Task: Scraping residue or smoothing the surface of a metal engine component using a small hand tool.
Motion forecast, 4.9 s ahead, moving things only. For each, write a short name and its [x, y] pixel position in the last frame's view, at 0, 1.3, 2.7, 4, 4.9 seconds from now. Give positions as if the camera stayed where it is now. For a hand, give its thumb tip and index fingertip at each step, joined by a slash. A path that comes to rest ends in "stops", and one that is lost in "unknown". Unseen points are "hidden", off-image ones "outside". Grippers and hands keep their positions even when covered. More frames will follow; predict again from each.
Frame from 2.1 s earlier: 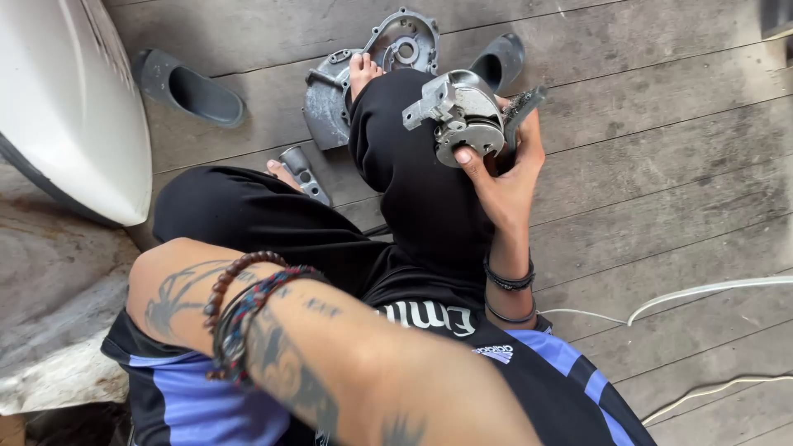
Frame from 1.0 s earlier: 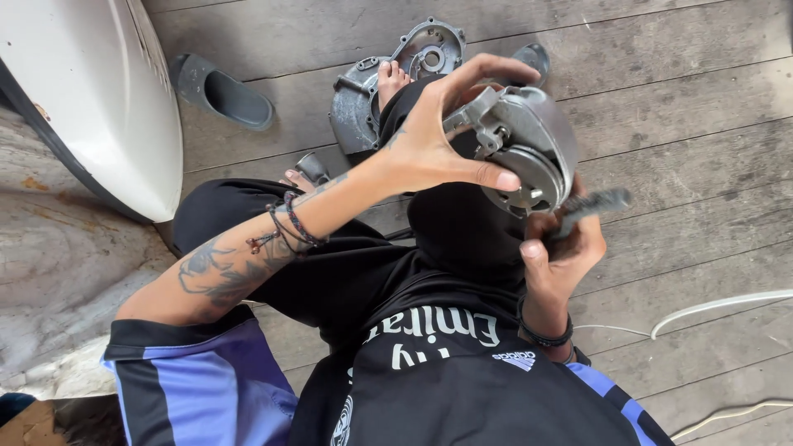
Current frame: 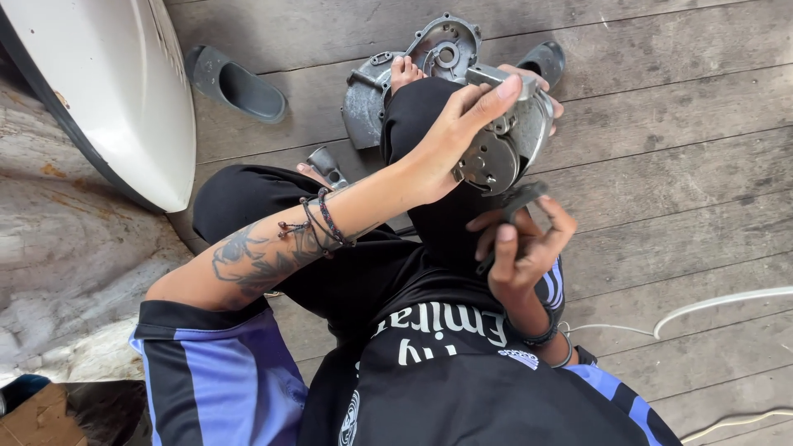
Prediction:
round metal engine component: [509, 136] [503, 118] [524, 143] [530, 146] [521, 143]
small black wire brush: [508, 221] [506, 210] [549, 183] [558, 189] [552, 172]
left hand: [516, 82]/[549, 94] [487, 54]/[497, 54] [562, 137]/[540, 112] [567, 151]/[555, 126] [548, 110]/[543, 116]
right hand: [507, 225]/[530, 207] [504, 215]/[534, 183] [552, 190]/[579, 151] [565, 190]/[584, 161] [558, 173]/[577, 144]

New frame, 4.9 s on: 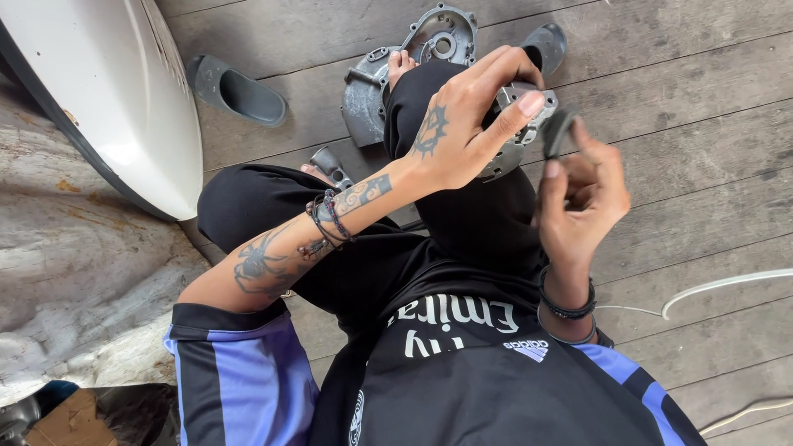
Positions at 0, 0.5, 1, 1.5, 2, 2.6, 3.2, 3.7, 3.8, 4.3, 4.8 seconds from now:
round metal engine component: [513, 128] [511, 130] [509, 148] [513, 155] [511, 158] [510, 162] [512, 134] [503, 83] [511, 85] [513, 91] [525, 114]
small black wire brush: [550, 156] [553, 163] [575, 186] [587, 188] [605, 179] [599, 175] [621, 157] [571, 147] [559, 149] [529, 176] [541, 188]
left hand: [536, 92]/[535, 98] [527, 105]/[533, 104] [546, 189]/[549, 112] [555, 199]/[547, 120] [551, 177]/[544, 126] [519, 158]/[541, 135] [550, 171]/[546, 104] [522, 125]/[535, 16] [527, 128]/[540, 35] [536, 121]/[541, 52] [546, 145]/[547, 76]
right hand: [557, 157]/[575, 125] [552, 168]/[572, 139] [582, 189]/[572, 175] [534, 211]/[555, 192] [544, 203]/[567, 182] [545, 189]/[565, 173] [583, 166]/[598, 147] [560, 150]/[570, 137] [548, 151]/[558, 140] [545, 164]/[576, 141] [552, 176]/[608, 145]

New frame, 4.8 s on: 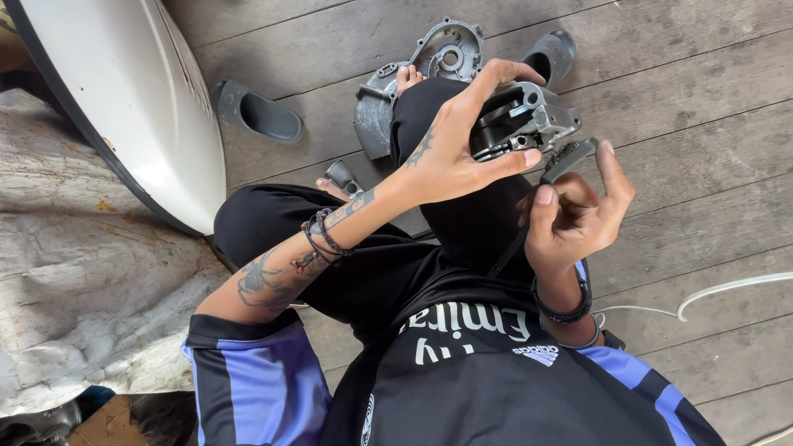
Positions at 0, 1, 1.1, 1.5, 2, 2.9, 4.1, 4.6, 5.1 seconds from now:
round metal engine component: [518, 121] [522, 119] [523, 119] [523, 120] [521, 123] [522, 127] [503, 135] stops
small black wire brush: [541, 192] [559, 175] [546, 183] [550, 181] [553, 181] [568, 178] [585, 167] [587, 149] [594, 143]
left hand: [539, 150]/[537, 84] [528, 152]/[546, 80] [531, 151]/[545, 79] [531, 151]/[543, 80] [531, 151]/[542, 83] [534, 158]/[545, 88] [513, 174]/[535, 109] [508, 174]/[529, 105] [516, 171]/[535, 107]
right hand: [552, 180]/[606, 148] [565, 162]/[626, 126] [557, 169]/[611, 133] [561, 166]/[617, 129] [563, 164]/[618, 128] [578, 162]/[635, 123] [579, 178]/[571, 152] [546, 178]/[573, 144] [552, 173]/[578, 146]

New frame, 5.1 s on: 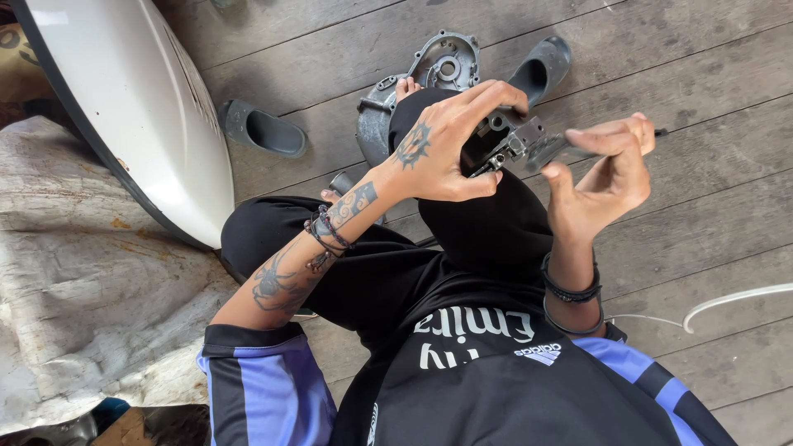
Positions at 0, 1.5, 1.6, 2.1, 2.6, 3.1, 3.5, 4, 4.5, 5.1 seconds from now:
small black wire brush: [585, 144] [577, 148] [587, 147] [575, 154] [590, 149] [570, 155] [580, 149] [572, 152] [581, 149] [569, 155]
right hand: [544, 174]/[570, 147] [534, 179]/[561, 153] [538, 179]/[565, 152] [529, 185]/[558, 158] [542, 178]/[569, 154] [524, 188]/[552, 159] [532, 181]/[561, 155] [518, 186]/[549, 159] [527, 181]/[558, 152] [518, 187]/[548, 156]

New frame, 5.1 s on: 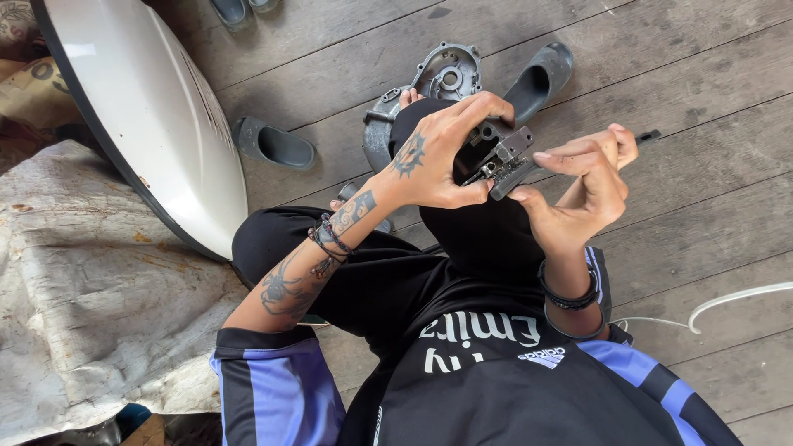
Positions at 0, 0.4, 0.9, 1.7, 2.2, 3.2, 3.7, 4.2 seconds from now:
small black wire brush: [560, 157] [567, 153] [573, 152] [562, 157] [579, 149] [583, 149] [571, 154] [587, 146]
right hand: [511, 190]/[541, 159] [512, 190]/[542, 159] [516, 188]/[548, 158] [507, 192]/[537, 162] [522, 184]/[553, 154] [533, 181]/[560, 155] [526, 185]/[554, 153] [539, 175]/[565, 151]

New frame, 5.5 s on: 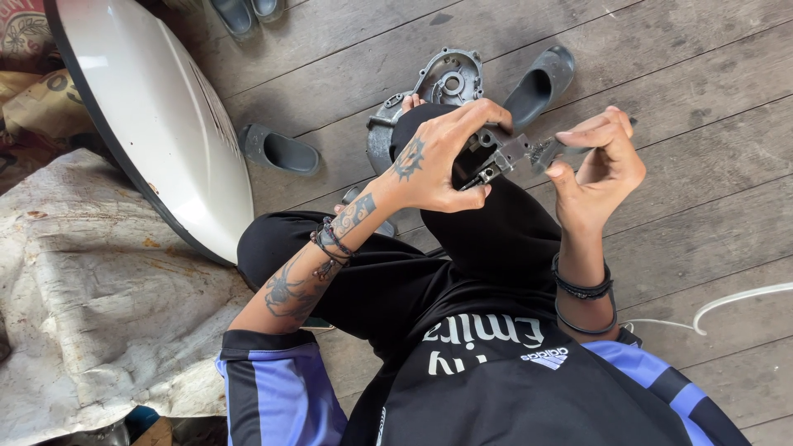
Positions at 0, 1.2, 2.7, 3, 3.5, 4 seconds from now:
round metal engine component: [487, 154] [489, 189] [491, 110] [498, 108] [575, 145] [550, 192]
small black wire brush: [571, 146] [559, 203] [511, 204] [553, 205] [639, 235] [630, 247]
left hand: [489, 187]/[514, 128] [482, 211]/[515, 173] [499, 124]/[518, 64] [505, 120]/[513, 50] [582, 151]/[573, 85] [557, 167]/[573, 143]
right hand: [541, 169]/[555, 143] [548, 204]/[553, 203] [521, 207]/[520, 214] [568, 225]/[554, 206] [646, 257]/[663, 241] [643, 275]/[639, 246]

